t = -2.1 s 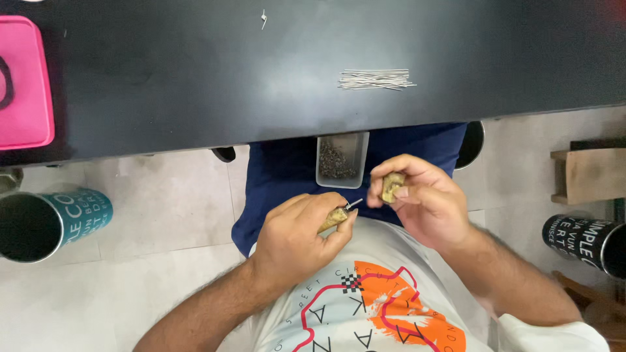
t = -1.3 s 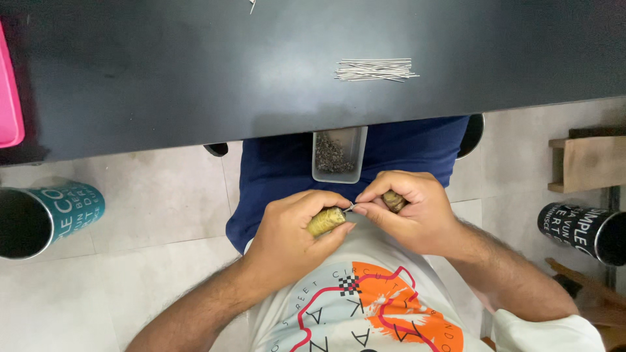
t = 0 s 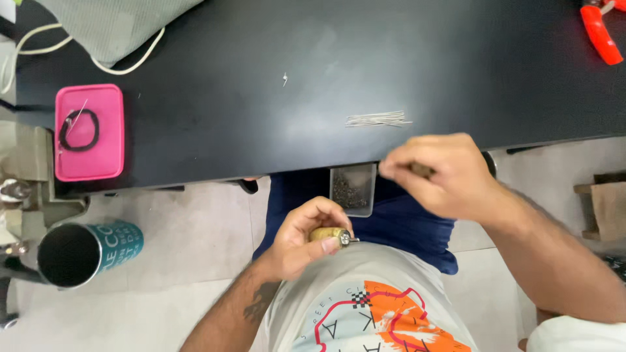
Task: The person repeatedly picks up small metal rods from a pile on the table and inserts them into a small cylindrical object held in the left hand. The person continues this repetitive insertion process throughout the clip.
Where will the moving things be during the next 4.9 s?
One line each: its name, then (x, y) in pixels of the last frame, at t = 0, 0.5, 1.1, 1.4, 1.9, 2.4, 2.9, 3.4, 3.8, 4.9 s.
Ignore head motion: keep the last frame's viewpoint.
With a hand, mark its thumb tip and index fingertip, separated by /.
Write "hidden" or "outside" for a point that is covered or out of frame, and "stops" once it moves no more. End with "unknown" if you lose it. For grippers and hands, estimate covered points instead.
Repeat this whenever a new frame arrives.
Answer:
yellow cylindrical tool with metal pin: (331, 236) (335, 250) (333, 231) (335, 232) (356, 238) hidden hidden hidden hidden (329, 213)
short yellow cylindrical cap: (421, 170) (405, 194) (386, 221) (379, 226) (378, 238) (362, 228) (367, 227) (368, 227) (366, 226) (400, 121)
thin metal rod: hidden (363, 242) (351, 222) (353, 228) (358, 223) hidden hidden hidden hidden hidden
left hand: (337, 240)/(345, 220) (348, 265)/(355, 247) (342, 239)/(346, 220) (351, 240)/(351, 222) (355, 243)/(353, 239) (336, 224)/(358, 208) (345, 224)/(365, 205) (341, 222)/(364, 203) (342, 219)/(364, 204) (339, 211)/(339, 195)
right hand: (386, 167)/(382, 168) (376, 232)/(377, 238) (385, 238)/(391, 219) (383, 238)/(389, 222) (372, 210)/(398, 255) (365, 221)/(381, 234) (368, 211)/(378, 238) (366, 209)/(378, 236) (366, 204)/(373, 233) (390, 119)/(388, 115)

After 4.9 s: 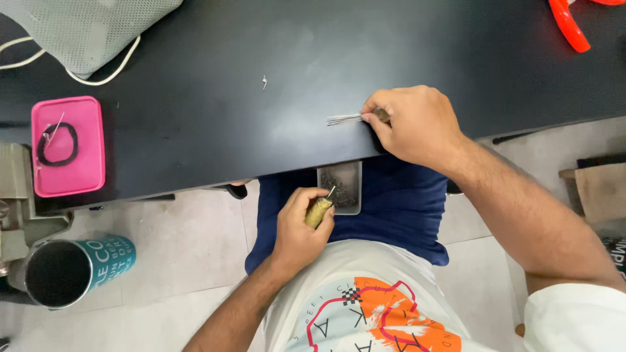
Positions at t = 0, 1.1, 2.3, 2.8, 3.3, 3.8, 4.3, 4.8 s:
yellow cylindrical tool with metal pin: (319, 210) (323, 245) (335, 235) hidden hidden hidden hidden (334, 222)
short yellow cylindrical cap: (381, 115) hidden (364, 237) (351, 223) (348, 217) (350, 216) (351, 215) (361, 203)
thin metal rod: hidden (348, 232) (346, 247) (345, 235) (341, 232) (341, 227) hidden hidden
left hand: (329, 208)/(327, 192) (334, 258)/(340, 237) (344, 241)/(343, 222) (327, 218)/(338, 212) (325, 212)/(334, 206) (328, 213)/(335, 207) (326, 210)/(337, 205) (342, 220)/(335, 203)
right hand: (371, 114)/(370, 110) (361, 223)/(356, 226) (360, 252)/(375, 230) (355, 230)/(354, 219) (350, 236)/(352, 212) (352, 221)/(350, 208) (349, 222)/(350, 205) (359, 206)/(353, 191)

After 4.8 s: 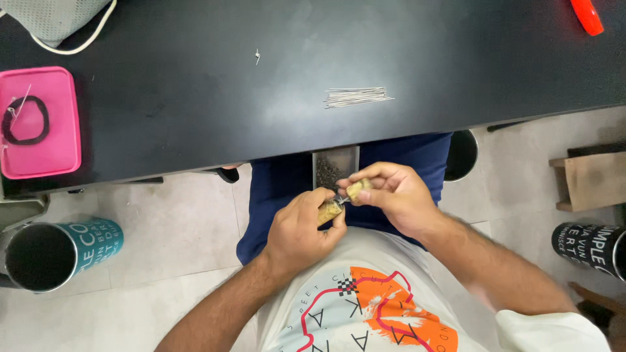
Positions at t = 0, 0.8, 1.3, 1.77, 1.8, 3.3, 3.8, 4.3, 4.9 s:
yellow cylindrical tool with metal pin: (330, 210) (319, 202) (315, 229) (321, 237) (321, 237) (329, 221) hidden hidden hidden
short yellow cylindrical cap: (358, 190) (388, 97) (406, 177) hidden hidden (361, 218) (357, 213) (355, 211) (352, 206)
thin metal rod: hidden hidden hidden (348, 229) (348, 229) (342, 207) hidden hidden hidden
left hand: (338, 208)/(331, 190) (332, 200)/(329, 182) (322, 236)/(331, 211) (333, 249)/(342, 226) (333, 249)/(342, 225) (339, 229)/(340, 224) (329, 211)/(351, 195) (332, 210)/(345, 205) (328, 202)/(339, 196)
right hand: (356, 193)/(350, 178) (376, 97)/(374, 94) (371, 177)/(365, 181) (359, 213)/(361, 222) (358, 214)/(361, 223) (357, 186)/(381, 235) (358, 191)/(375, 219) (356, 195)/(371, 217) (346, 232)/(349, 197)

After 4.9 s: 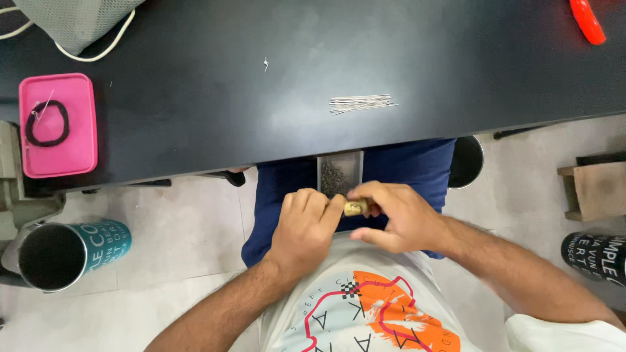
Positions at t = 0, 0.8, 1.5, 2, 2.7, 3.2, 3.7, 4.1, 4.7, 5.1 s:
yellow cylindrical tool with metal pin: hidden (345, 183) (324, 211) (321, 239) (320, 230) (318, 218) (328, 224) (338, 219) hidden hidden
short yellow cylindrical cap: (355, 207) (405, 164) (393, 102) (392, 139) (389, 197) (369, 208) (356, 226) (362, 221) (353, 210) (356, 209)
thin metal rod: hidden hidden hidden (358, 223) (348, 205) (342, 205) (342, 233) (343, 199) hidden hidden
left hand: (332, 203)/(342, 198) (341, 193)/(343, 183) (338, 214)/(338, 193) (329, 253)/(342, 225) (334, 242)/(336, 221) (335, 221)/(332, 206) (342, 233)/(341, 212) (336, 222)/(348, 219) (330, 209)/(339, 200) (333, 209)/(348, 202)
right hand: (348, 232)/(352, 199) (401, 170)/(384, 156) (376, 101)/(375, 101) (375, 212)/(362, 219) (367, 212)/(356, 188) (369, 221)/(375, 206) (367, 234)/(362, 226) (366, 196)/(384, 228) (346, 243)/(344, 199) (353, 194)/(368, 220)

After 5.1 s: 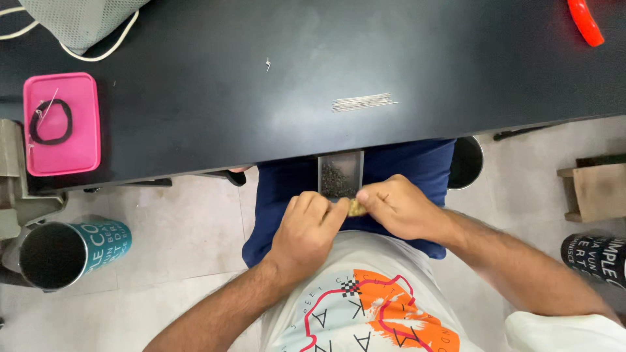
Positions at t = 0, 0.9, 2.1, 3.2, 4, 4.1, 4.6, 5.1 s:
yellow cylindrical tool with metal pin: hidden (331, 204) (325, 205) (323, 231) (326, 221) (328, 225) (337, 220) hidden
short yellow cylindrical cap: (356, 207) (357, 209) (390, 102) (397, 202) (361, 218) (356, 228) (363, 219) (359, 216)
left hand: (333, 206)/(348, 200) (330, 200)/(352, 190) (340, 207)/(340, 188) (332, 245)/(339, 221) (341, 227)/(342, 210) (346, 233)/(346, 214) (335, 226)/(347, 220) (334, 216)/(348, 207)
right hand: (353, 192)/(367, 218) (356, 190)/(364, 221) (376, 101)/(375, 100) (367, 212)/(358, 188) (371, 226)/(370, 220) (372, 232)/(363, 232) (364, 188)/(377, 234) (363, 198)/(375, 221)

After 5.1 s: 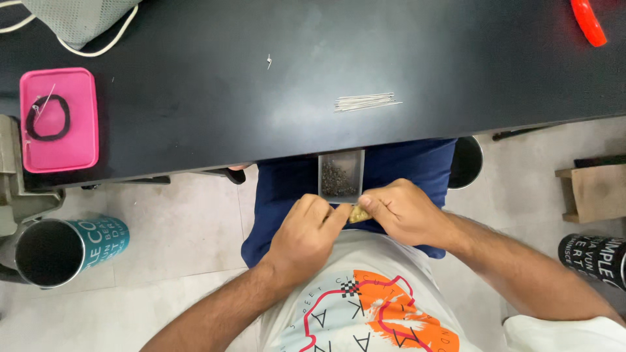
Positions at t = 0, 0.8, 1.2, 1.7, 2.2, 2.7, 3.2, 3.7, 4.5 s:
yellow cylindrical tool with metal pin: hidden hidden hidden (333, 219) (329, 200) (328, 199) (323, 231) (324, 235) (324, 216)
short yellow cylindrical cap: (360, 213) (358, 212) (355, 205) (366, 199) (396, 186) (395, 103) hidden hidden (370, 209)
left hand: (335, 213)/(349, 205) (339, 206)/(353, 184) (334, 203)/(341, 195) (349, 217)/(336, 187) (343, 196)/(343, 181) (338, 200)/(340, 182) (330, 238)/(341, 217) (326, 245)/(340, 222) (342, 222)/(341, 205)
right hand: (364, 196)/(376, 218) (360, 193)/(372, 218) (352, 213)/(355, 196) (363, 204)/(360, 187) (374, 192)/(371, 184) (378, 101)/(377, 100) (369, 194)/(363, 200) (371, 220)/(361, 224) (372, 222)/(376, 205)

